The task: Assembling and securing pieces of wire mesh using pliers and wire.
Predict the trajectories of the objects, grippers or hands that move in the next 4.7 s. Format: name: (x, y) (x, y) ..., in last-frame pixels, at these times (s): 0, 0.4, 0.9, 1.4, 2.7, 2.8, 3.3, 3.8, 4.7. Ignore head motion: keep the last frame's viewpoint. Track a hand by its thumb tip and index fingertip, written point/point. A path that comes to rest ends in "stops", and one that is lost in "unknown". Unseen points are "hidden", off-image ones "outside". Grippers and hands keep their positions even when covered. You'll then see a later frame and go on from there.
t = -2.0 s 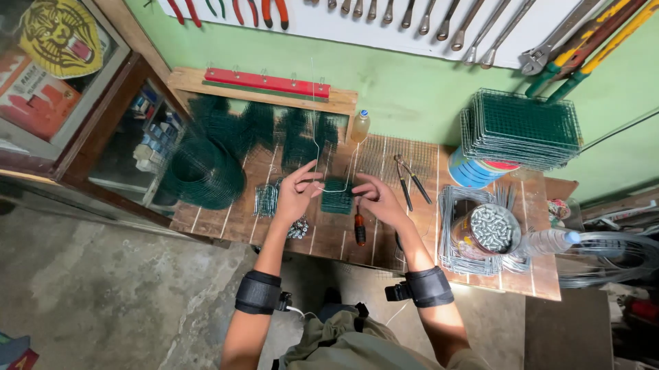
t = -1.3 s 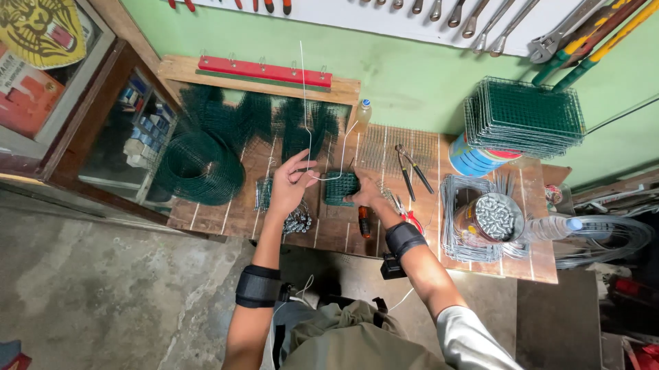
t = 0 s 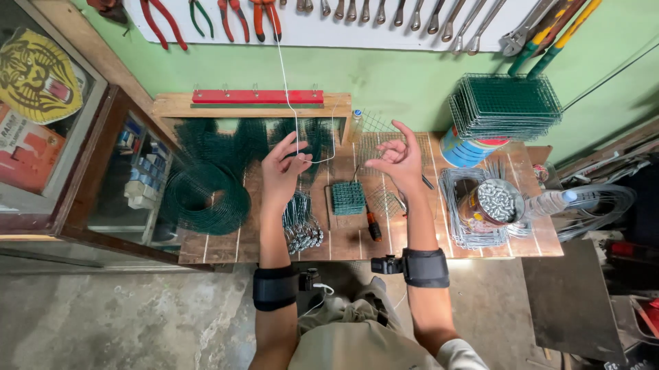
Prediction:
bent silver wire frame: (295, 118) (309, 123) (312, 131) (309, 134) (301, 148) (303, 147) (300, 150) (302, 146) (303, 143)
small wire mesh piece: (377, 139) (377, 132) (340, 161) (332, 169) (318, 184) (317, 184) (308, 187) stops
left hand: (302, 155)/(295, 133) (316, 164)/(309, 142) (315, 175)/(310, 151) (304, 179)/(303, 156) (287, 182)/(283, 167) (290, 183)/(281, 163) (314, 197)/(264, 157) (311, 198)/(257, 156) (313, 198)/(294, 163)
right hand: (369, 165)/(391, 122) (384, 149)/(404, 127) (356, 167)/(349, 156) (346, 171)/(351, 149) (333, 183)/(341, 172) (332, 184)/(341, 173) (330, 184)/(339, 174) (338, 177)/(335, 170) (338, 179)/(335, 170)

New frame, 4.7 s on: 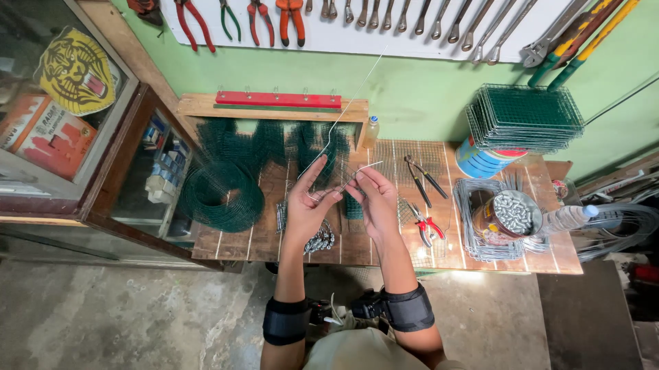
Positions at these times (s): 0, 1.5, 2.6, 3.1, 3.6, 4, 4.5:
bent silver wire frame: (329, 141) (321, 147) (321, 149) (327, 150) (331, 148) (348, 146) (374, 136)
small wire mesh piece: (329, 182) (325, 183) (321, 189) (323, 190) (327, 187) (344, 183) (369, 173)
left hand: (336, 194)/(320, 159) (330, 196)/(319, 171) (330, 201)/(315, 168) (332, 202)/(318, 168) (337, 199)/(322, 166) (353, 196)/(337, 163) (377, 188)/(361, 155)
right hand: (361, 178)/(358, 169) (355, 183)/(349, 175) (365, 186)/(364, 165) (360, 191)/(352, 180) (365, 195)/(357, 181) (384, 191)/(374, 176) (409, 180)/(403, 166)

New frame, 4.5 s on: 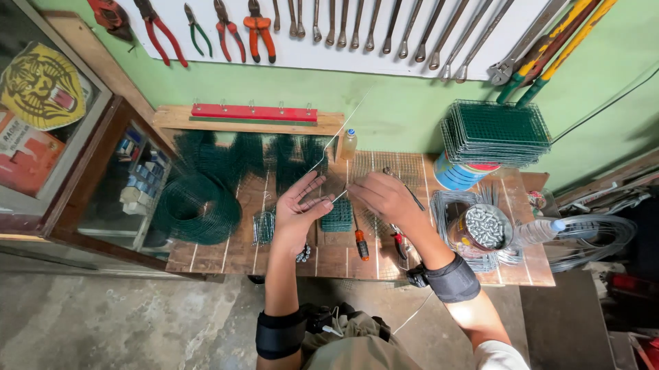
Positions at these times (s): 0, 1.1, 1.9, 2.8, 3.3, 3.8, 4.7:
bent silver wire frame: (324, 155) (345, 154) (322, 152) (324, 154) (325, 151) (323, 152) (330, 152)
small wire mesh piece: (320, 192) (347, 186) (330, 189) (331, 188) stops
red-handled needle-nose pliers: (398, 241) (398, 241) (400, 235) (408, 235) (420, 245) (422, 248) (418, 201)
left hand: (329, 207)/(315, 173) (356, 198)/(339, 167) (337, 199)/(317, 170) (337, 201)/(318, 172) (340, 197)/(319, 170) (336, 200)/(317, 172) (340, 197)/(324, 172)
right hand: (359, 199)/(351, 186) (373, 203)/(374, 191) (394, 247)/(404, 226) (401, 246)/(415, 225) (409, 237)/(415, 229) (416, 243)/(417, 250) (404, 201)/(402, 199)

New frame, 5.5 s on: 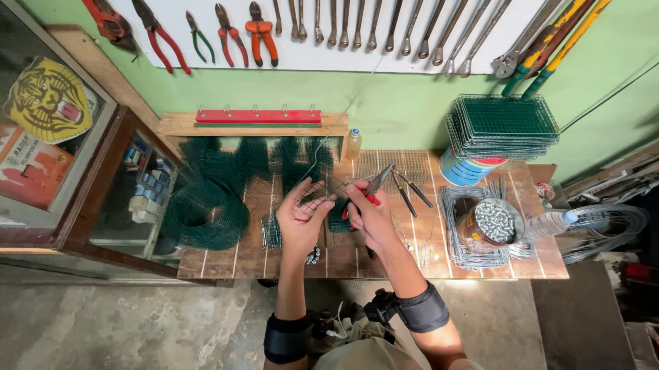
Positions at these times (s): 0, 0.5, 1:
small wire mesh piece: (320, 194) (310, 197) (309, 202)
red-handled needle-nose pliers: (370, 193) (348, 199) (345, 201)
left hand: (328, 204)/(311, 179) (314, 202)/(297, 179) (314, 208)/(301, 185)
right hand: (351, 188)/(348, 187) (344, 199)/(347, 203) (344, 201)/(350, 210)

